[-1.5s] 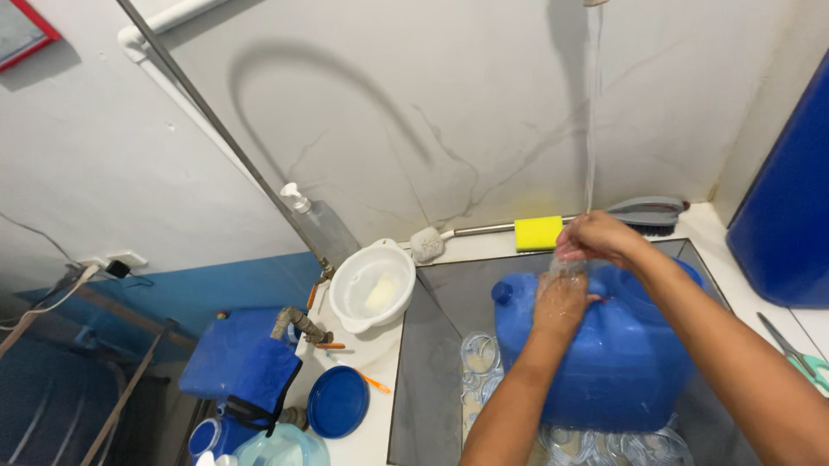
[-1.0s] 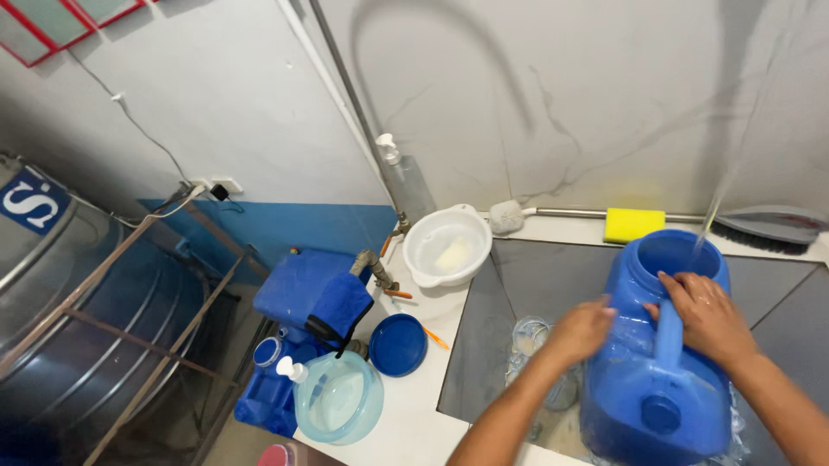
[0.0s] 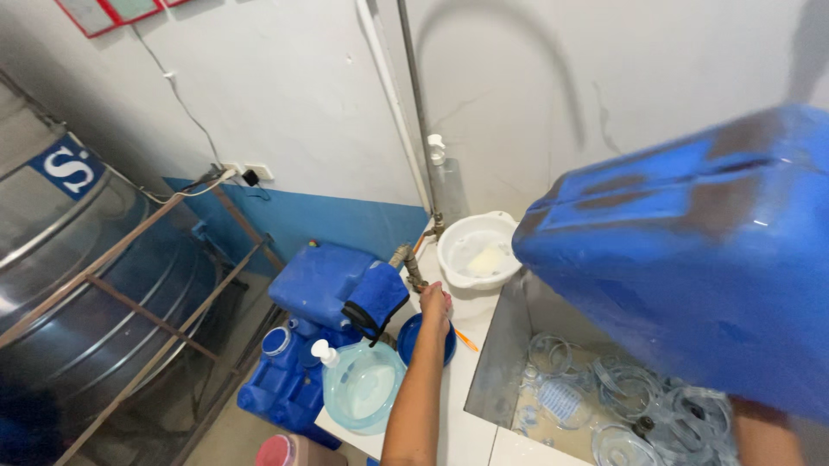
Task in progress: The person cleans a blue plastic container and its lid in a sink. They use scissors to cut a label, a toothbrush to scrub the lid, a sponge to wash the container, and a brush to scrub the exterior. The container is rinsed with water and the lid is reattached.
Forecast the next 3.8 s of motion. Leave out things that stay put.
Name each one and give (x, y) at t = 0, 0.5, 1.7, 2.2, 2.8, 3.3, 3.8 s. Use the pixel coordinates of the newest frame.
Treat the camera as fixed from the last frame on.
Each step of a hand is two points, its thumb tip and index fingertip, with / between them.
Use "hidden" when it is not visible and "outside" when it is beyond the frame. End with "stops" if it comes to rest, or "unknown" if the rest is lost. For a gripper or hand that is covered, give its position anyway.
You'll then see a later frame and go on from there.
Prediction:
blue plastic jerrycan with handle: (686, 252) (737, 295) (801, 267) (750, 286) (708, 393) (776, 459) (742, 457)
round blue lid: (417, 340) (417, 340) (417, 340) (417, 340) (426, 338) (622, 304) (725, 317)
left hand: (439, 281)/(442, 276) (432, 268)/(419, 255) (589, 293)/(585, 266) (539, 314)/(538, 301) (445, 361)/(446, 357) (613, 306)/(607, 304) (693, 289)/(699, 292)
right hand: (676, 312)/(701, 301) (677, 333)/(699, 324) (701, 327)/(714, 318) (723, 343)/(729, 332) (782, 378)/(785, 367) outside/(812, 433) (729, 260)/(713, 269)

